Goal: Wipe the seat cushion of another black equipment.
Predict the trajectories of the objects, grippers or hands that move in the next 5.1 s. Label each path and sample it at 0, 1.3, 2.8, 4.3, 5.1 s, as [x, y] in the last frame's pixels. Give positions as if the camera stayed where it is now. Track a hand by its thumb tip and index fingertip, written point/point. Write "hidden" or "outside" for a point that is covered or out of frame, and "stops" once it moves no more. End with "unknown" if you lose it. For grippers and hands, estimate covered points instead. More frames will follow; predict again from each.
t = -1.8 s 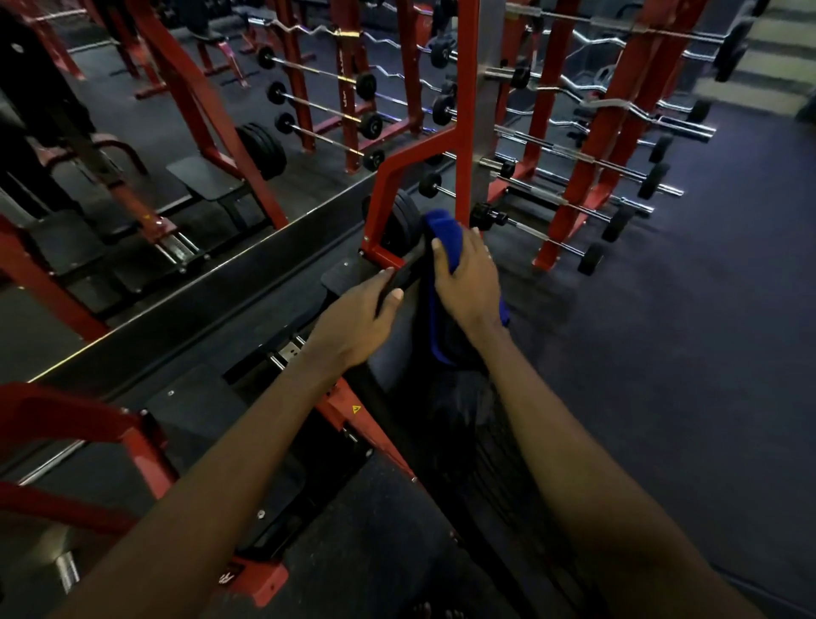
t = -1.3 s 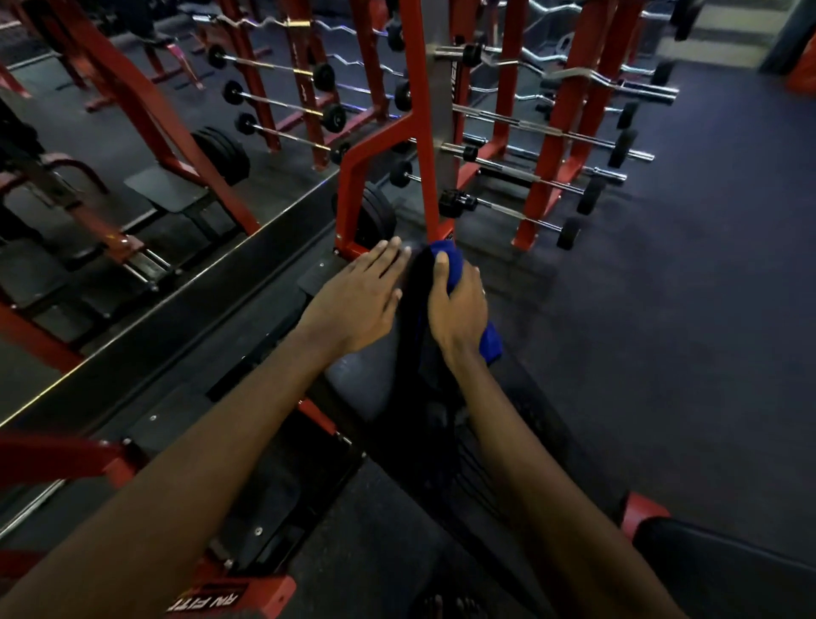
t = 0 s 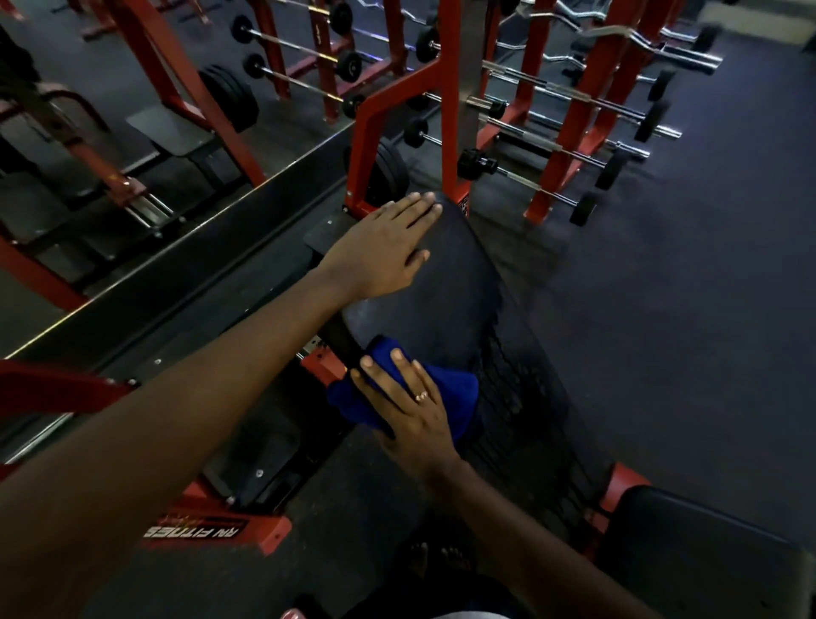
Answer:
blue cleaning cloth: [408, 393] [417, 347] [440, 222] [456, 382] [482, 297]
left hand: [423, 250]/[433, 203] [419, 207]/[433, 202] [384, 301]/[391, 273] [413, 304]/[427, 264] [424, 302]/[430, 259]
right hand: [375, 412]/[362, 364] [394, 318]/[418, 289] [404, 197]/[426, 178] [438, 359]/[461, 335] [470, 267]/[485, 252]

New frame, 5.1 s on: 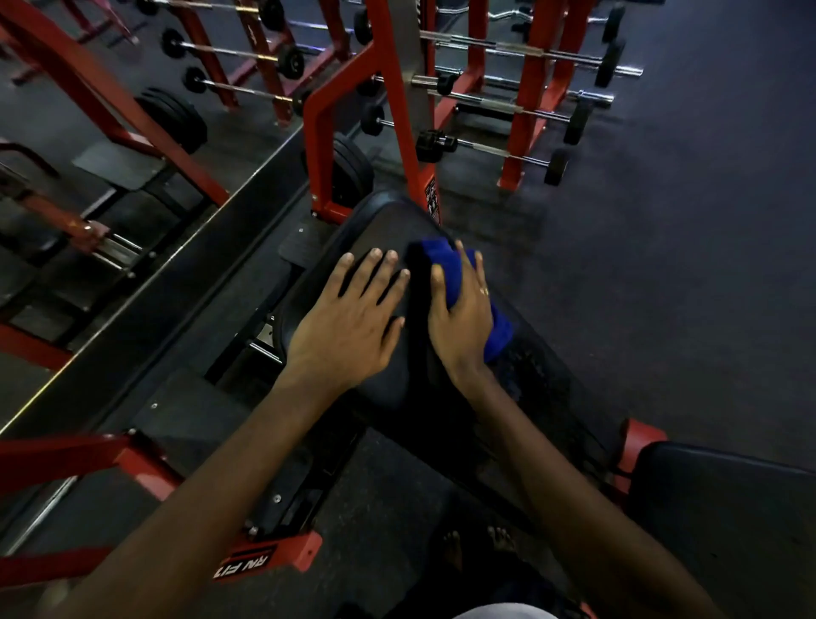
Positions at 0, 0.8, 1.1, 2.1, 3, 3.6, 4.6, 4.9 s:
blue cleaning cloth: [456, 294] [473, 270] [499, 294] [480, 320] [473, 426] [470, 430] [476, 391] [458, 383]
right hand: [437, 266]/[453, 245] [452, 242]/[459, 238] [489, 283]/[493, 283] [458, 318]/[474, 302] [452, 410]/[477, 382] [455, 411]/[479, 400] [473, 368]/[478, 369] [441, 364]/[484, 341]

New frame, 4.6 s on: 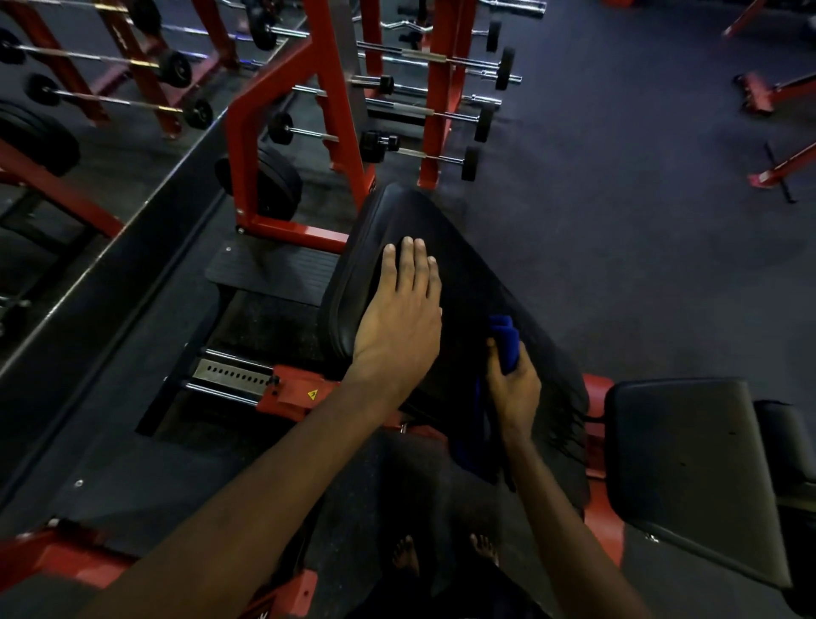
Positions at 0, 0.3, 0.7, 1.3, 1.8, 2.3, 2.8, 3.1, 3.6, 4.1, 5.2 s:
blue cleaning cloth: [500, 364] [495, 356] [497, 343] [500, 340] [501, 326] [503, 295] [506, 303] [507, 306] [513, 306] [499, 271] [521, 370]
left hand: [440, 298]/[429, 242] [441, 301]/[430, 246] [441, 302]/[428, 251] [459, 260]/[456, 225] [459, 262]/[454, 226] [463, 266]/[457, 224] [467, 270]/[471, 239] [472, 271]/[471, 229] stops
right hand: [494, 342]/[496, 344] [479, 341]/[508, 313] [466, 326]/[478, 291] [466, 332]/[470, 298] [468, 323]/[470, 285] [483, 275]/[485, 248] [476, 285]/[479, 255] [477, 302]/[480, 271] [506, 275]/[505, 262] [482, 246]/[473, 236] [482, 380]/[483, 345]

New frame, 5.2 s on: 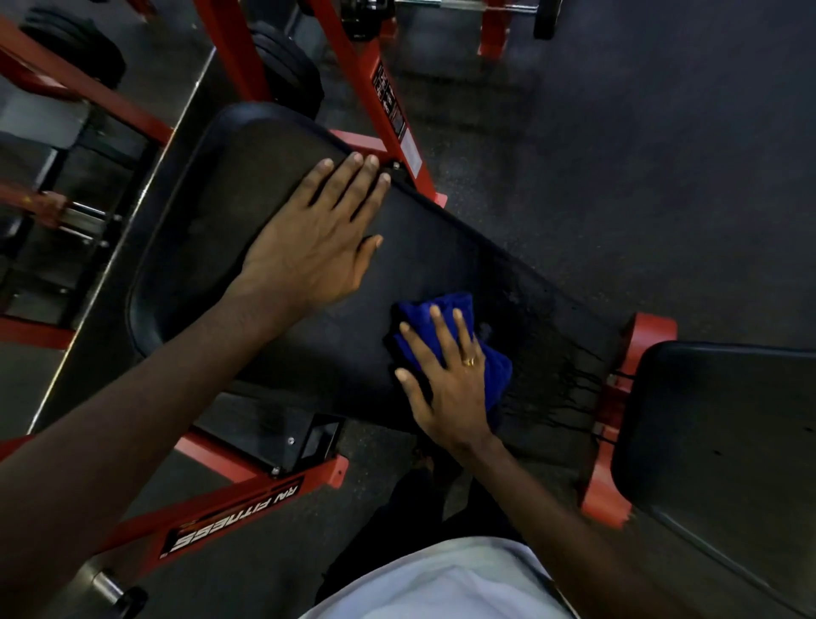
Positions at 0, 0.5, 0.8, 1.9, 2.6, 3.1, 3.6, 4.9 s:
blue cleaning cloth: [453, 351] [486, 326] [485, 309] [478, 339] [505, 267] [459, 225] [477, 232] [470, 251]
left hand: [376, 231]/[379, 163] [379, 232]/[379, 164] [378, 230]/[380, 166] [424, 281]/[440, 225] [427, 282]/[443, 225] [423, 280]/[432, 227] [424, 280]/[432, 226] [383, 301]/[389, 243]
right hand: [399, 361]/[409, 317] [444, 319]/[451, 287] [452, 282]/[460, 256] [444, 318]/[450, 288] [490, 236]/[488, 223] [430, 191]/[424, 188] [434, 210]/[430, 183] [438, 239]/[442, 213]

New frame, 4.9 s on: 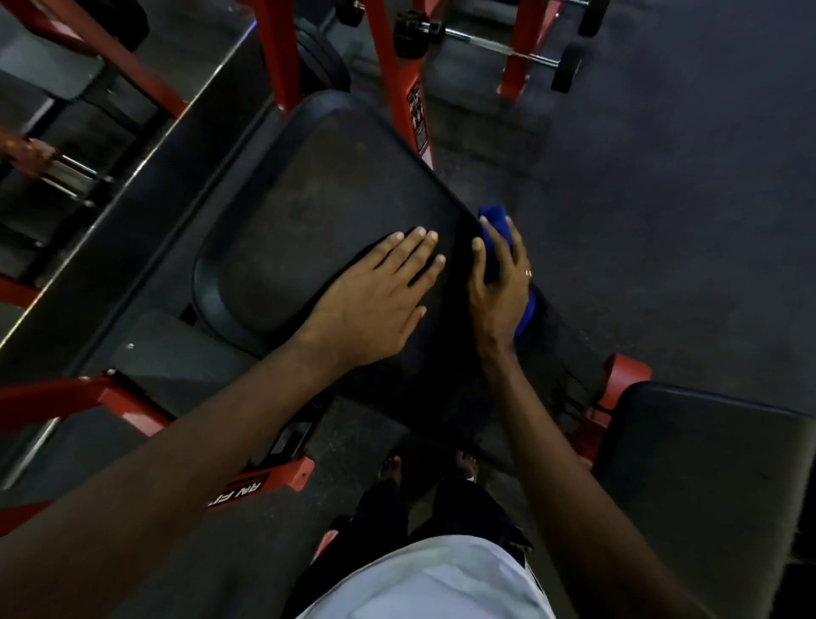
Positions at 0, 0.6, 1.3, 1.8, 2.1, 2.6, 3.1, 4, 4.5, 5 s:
blue cleaning cloth: [504, 265] [486, 393] [401, 399] [397, 419] [418, 416] [430, 392] [467, 340] [534, 300] [497, 261] [493, 293]
left hand: [421, 298]/[435, 245] [398, 295]/[416, 235] [400, 297]/[417, 236] [399, 298]/[419, 238] [400, 299]/[420, 239] [410, 303]/[421, 241] [410, 297]/[419, 242] [441, 276]/[452, 216] [441, 276]/[452, 214] [438, 269]/[447, 215]
right hand: [476, 249]/[483, 226] [472, 354]/[480, 335] [365, 373]/[388, 342] [355, 396]/[372, 363] [381, 411]/[399, 380] [448, 362]/[463, 329] [430, 311]/[438, 279] [532, 264]/[530, 255] [468, 251]/[481, 217] [454, 287]/[469, 248]

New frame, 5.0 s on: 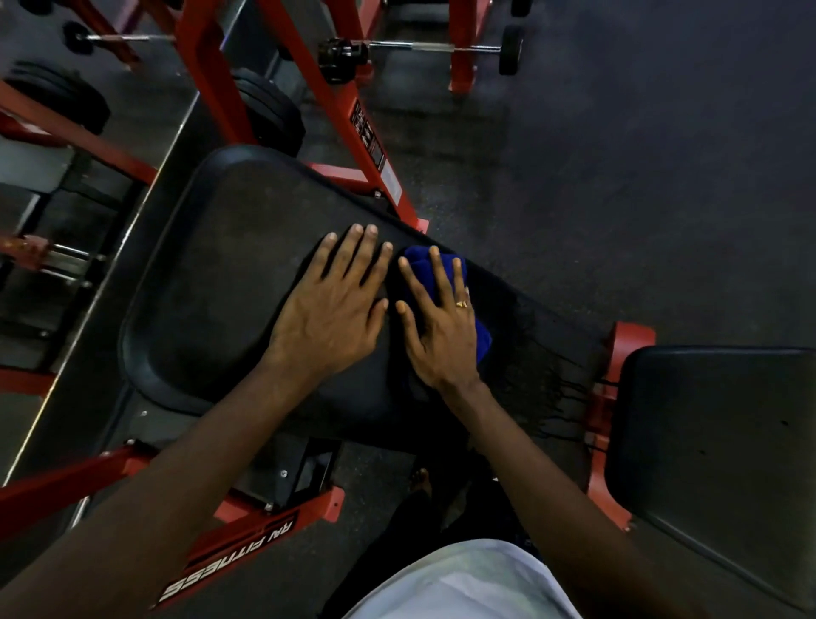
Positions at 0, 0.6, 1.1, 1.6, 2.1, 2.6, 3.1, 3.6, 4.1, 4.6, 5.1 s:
blue cleaning cloth: [445, 300] [465, 296] [469, 296] [479, 294] [485, 313] [487, 321] [487, 333] [495, 339] [506, 305] [509, 327] [515, 318]
left hand: [380, 290]/[379, 236] [406, 257]/[405, 216] [408, 257]/[404, 215] [409, 256]/[406, 213] [421, 277]/[426, 243] [423, 288]/[429, 249] [426, 289]/[432, 250] [443, 303]/[451, 267] [457, 303]/[459, 261] stops
right hand: [404, 303]/[412, 261] [433, 272]/[446, 236] [435, 284]/[440, 244] [466, 252]/[464, 232] [459, 298]/[463, 264] [464, 305]/[470, 273] [459, 323]/[468, 291] [466, 336]/[473, 304] [478, 285]/[482, 263] [483, 318]/[491, 281] [488, 302]/[489, 276]

